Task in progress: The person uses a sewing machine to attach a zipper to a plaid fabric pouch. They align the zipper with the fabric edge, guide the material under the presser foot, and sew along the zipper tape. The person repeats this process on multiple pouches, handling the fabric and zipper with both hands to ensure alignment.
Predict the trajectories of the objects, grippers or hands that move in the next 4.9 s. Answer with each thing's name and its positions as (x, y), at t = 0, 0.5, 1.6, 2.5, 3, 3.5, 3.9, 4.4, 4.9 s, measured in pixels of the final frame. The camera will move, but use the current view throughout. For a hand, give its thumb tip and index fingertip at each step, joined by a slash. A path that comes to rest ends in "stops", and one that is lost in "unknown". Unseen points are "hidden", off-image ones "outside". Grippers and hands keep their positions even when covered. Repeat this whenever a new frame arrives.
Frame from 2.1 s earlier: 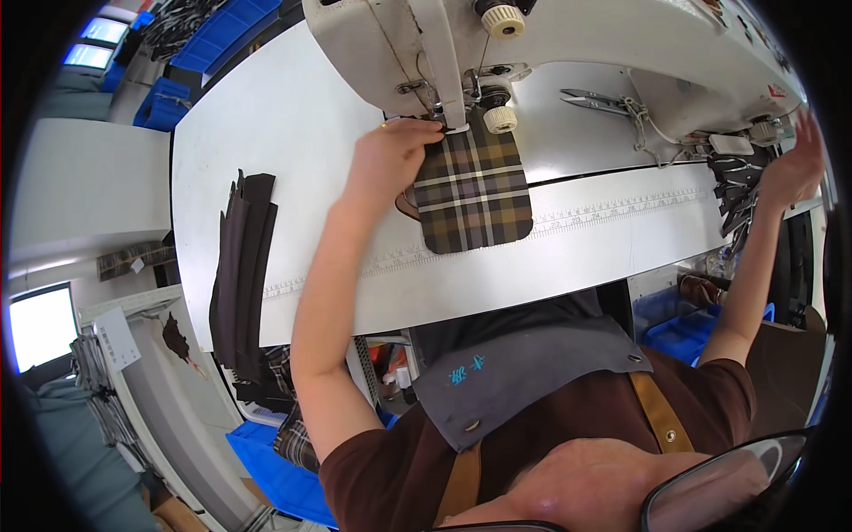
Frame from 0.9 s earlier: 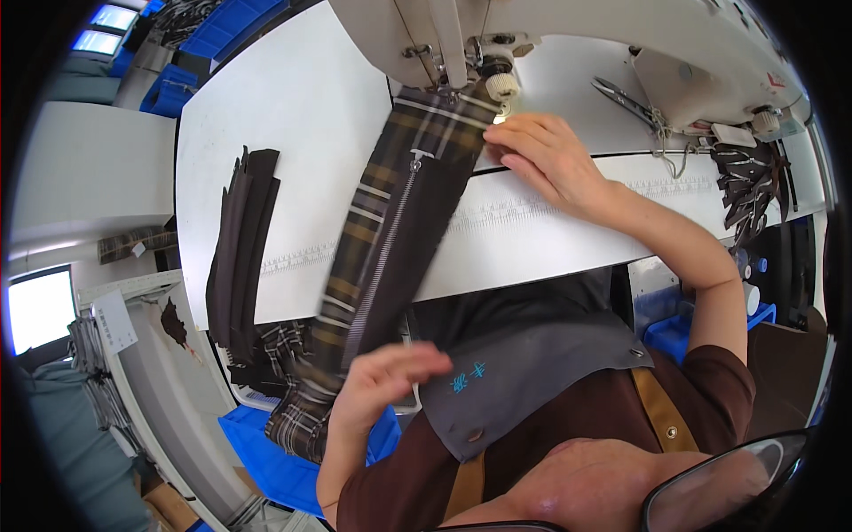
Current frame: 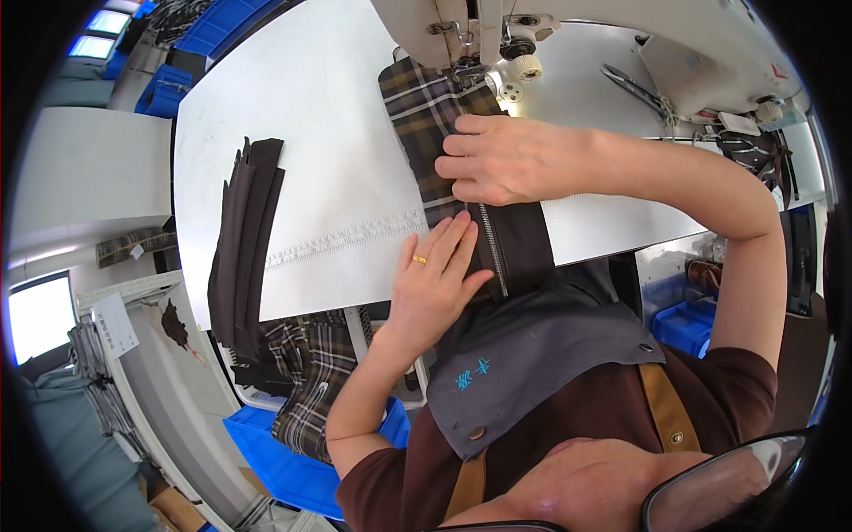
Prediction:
plaid fabric panel with zipper and dark lining: (479, 219) (482, 218) (488, 216) (503, 212) (502, 208) (502, 215) (503, 212) (505, 192) (507, 201)
left hand: (477, 271)/(473, 229) (447, 137)/(465, 113) (461, 147)/(462, 114) (471, 141)/(467, 114) (467, 141)/(465, 117) (467, 154)/(468, 131) (462, 131)/(467, 117) (337, 198)/(330, 181) (263, 233)/(254, 224)
right hand: (480, 187)/(480, 180) (494, 189)/(488, 180) (497, 143)/(480, 126) (503, 136)/(491, 119) (508, 131)/(501, 112) (494, 151)/(479, 123) (495, 149)/(480, 121) (505, 139)/(489, 115) (503, 140)/(487, 117)

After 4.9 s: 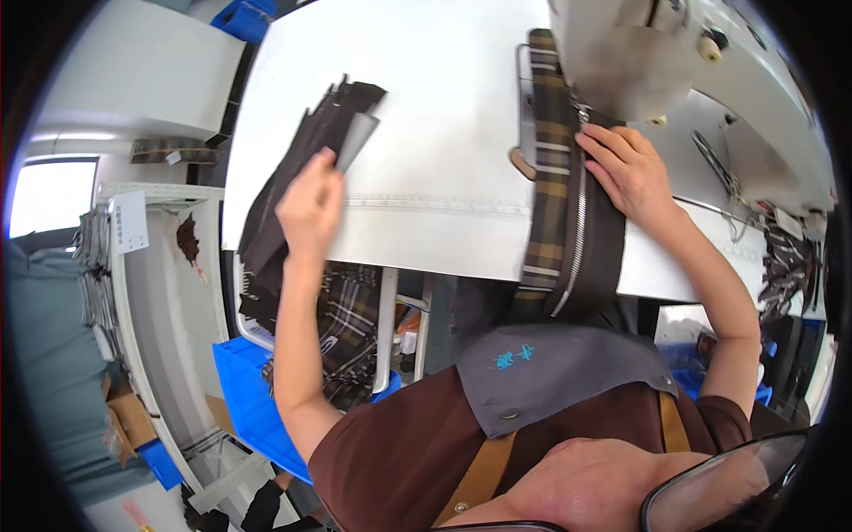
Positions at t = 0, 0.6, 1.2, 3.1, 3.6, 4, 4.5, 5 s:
dark brown fabric strip: (322, 186) (435, 259) (534, 211) (540, 204) stops
left hand: (333, 172)/(326, 160) (422, 277)/(440, 213) (541, 149)/(569, 127) (560, 162)/(577, 127) (555, 162)/(573, 127) (557, 162)/(573, 127) (561, 162)/(576, 127) (549, 163)/(578, 127)

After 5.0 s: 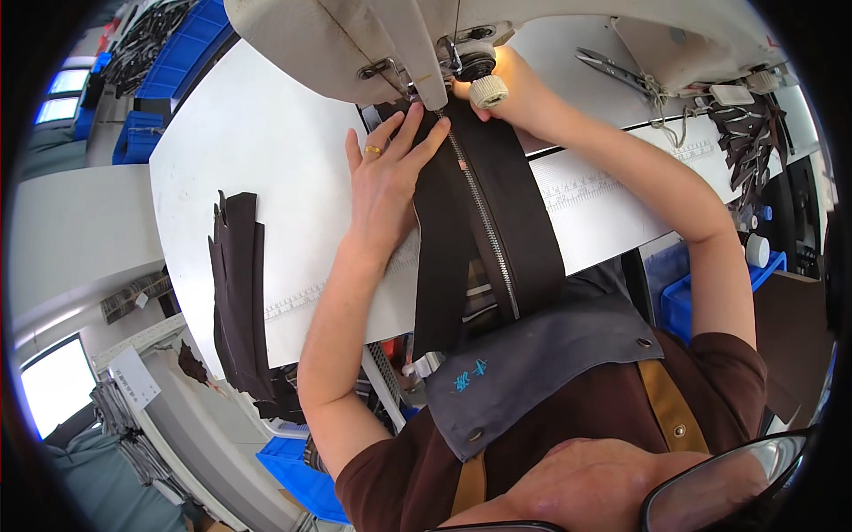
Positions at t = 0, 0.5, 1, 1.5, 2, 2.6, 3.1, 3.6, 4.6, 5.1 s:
dark brown fabric strip: (443, 229) (444, 226) (443, 226) (442, 225) (439, 222) (439, 229) (457, 225) (461, 239) (454, 222) (459, 220)
left hand: (438, 172)/(446, 122) (429, 173)/(444, 132) (429, 179)/(444, 138) (442, 177)/(444, 133) (426, 168)/(439, 123) (484, 276)/(456, 226) (488, 308)/(485, 283) (488, 299)/(473, 273) (468, 289)/(482, 273) (441, 163)/(438, 135)
right hand: (449, 83)/(456, 87) (445, 109)/(448, 96) (449, 106)/(453, 94) (451, 101)/(462, 89) (489, 113)/(438, 96) (569, 227)/(548, 199) (526, 268)/(502, 243) (526, 284)/(506, 265) (532, 287)/(509, 266) (536, 297)/(504, 278)

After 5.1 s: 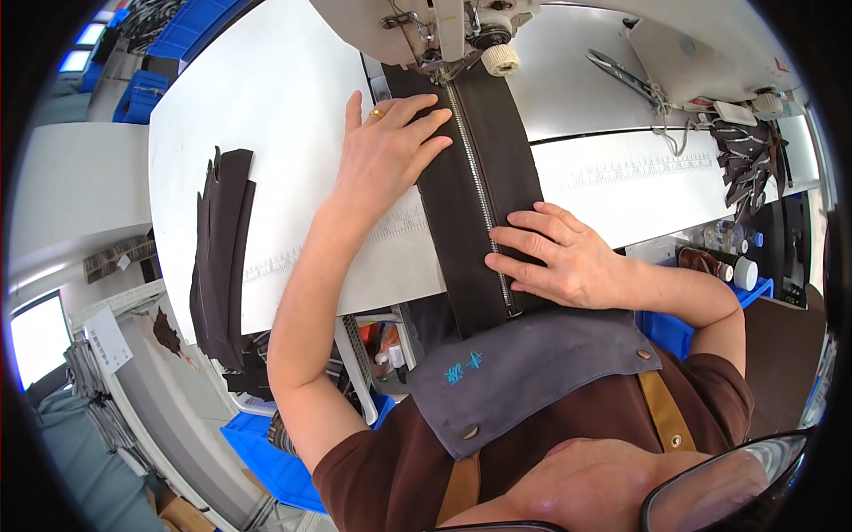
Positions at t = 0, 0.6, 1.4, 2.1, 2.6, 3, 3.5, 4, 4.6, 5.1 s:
plaid fabric panel with zipper and dark lining: (486, 193) (481, 178) (468, 145) (464, 131) (462, 127) (459, 131) (451, 114) (458, 123) (460, 132) (457, 121)
dark brown fabric strip: (453, 199) (453, 192) (432, 134) (415, 92) (409, 85) (406, 102) (394, 100) (407, 104) (410, 85) hidden
left hand: (441, 141)/(442, 114) (446, 146)/(441, 112) (449, 148)/(441, 111) (438, 127)/(439, 101) (434, 118)/(434, 97) (428, 98)/(424, 90) (420, 94)/(421, 88) (429, 99)/(428, 95) (419, 121)/(436, 106) (411, 102)/(432, 90)
right hand: (521, 286)/(492, 261) (516, 261)/(492, 229) (508, 193)/(478, 177) (480, 118)/(458, 107) (463, 105)/(455, 89) (466, 114)/(479, 114) (443, 155)/(428, 138) (475, 169)/(466, 157) (484, 116)/(458, 103) (483, 104)/(453, 92)

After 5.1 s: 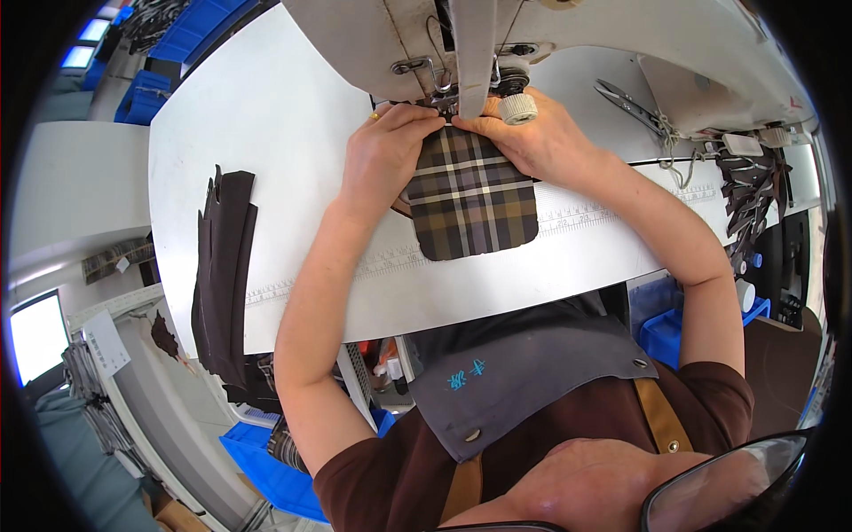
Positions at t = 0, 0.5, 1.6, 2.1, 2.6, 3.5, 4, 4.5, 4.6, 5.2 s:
plaid fabric panel with zipper and dark lining: (463, 149) (464, 149) (465, 139) (460, 145) (466, 141) (466, 139) (388, 196) (376, 199) (376, 199) (386, 147)
dark brown fabric strip: hidden hidden hidden hidden hidden hidden (330, 224) (322, 243) (322, 245) (373, 221)
metal thread snips: (631, 106) (631, 106) (631, 106) (631, 106) (631, 106) (623, 95) (623, 131) (483, 174) (482, 175) (606, 161)
left hand: (417, 127)/(439, 116) (418, 128)/(437, 114) (420, 125)/(437, 115) (414, 128)/(432, 117) (419, 125)/(436, 114) (412, 133)/(416, 119) (413, 280)/(413, 277) (409, 301)/(410, 300) (409, 300)/(409, 298) (463, 305)/(489, 274)

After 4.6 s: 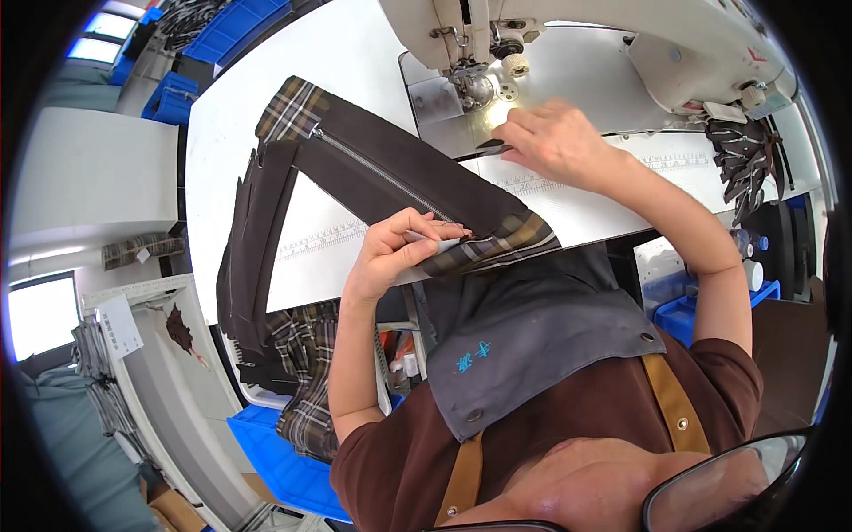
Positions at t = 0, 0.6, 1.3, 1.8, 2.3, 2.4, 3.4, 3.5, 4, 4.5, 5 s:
plaid fabric panel with zipper and dark lining: (402, 184) (414, 133) (450, 177) (242, 454) (323, 452) (323, 452) (323, 452) (323, 452) hidden hidden hidden
dark brown fabric strip: (359, 190) (407, 166) hidden hidden hidden hidden hidden hidden hidden hidden hidden
metal thread snips: (498, 144) (594, 113) (590, 109) (608, 83) stops
plaid fabric panel with zipper: hidden hidden hidden hidden (329, 326) (324, 324) (455, 219) (464, 203) (465, 198) (503, 187) (498, 186)
left hand: (434, 244)/(434, 244) (483, 241)/(505, 220) (403, 166)/(396, 140) (265, 477)/(252, 473) (346, 337)/(339, 334) (341, 338)/(337, 334) (334, 108)/(328, 112) (371, 118)/(366, 122) (444, 130)/(448, 110) (462, 136)/(459, 113) (477, 146)/(462, 118)
right hand: (507, 154)/(501, 134) (551, 209)/(560, 196) (598, 101)/(584, 84) (612, 88)/(599, 74) (621, 81)/(611, 67) (624, 82)/(615, 67) (490, 209)/(473, 174) (512, 207)/(498, 154) (498, 168)/(477, 153) (531, 121)/(519, 108) (513, 97)/(522, 95)

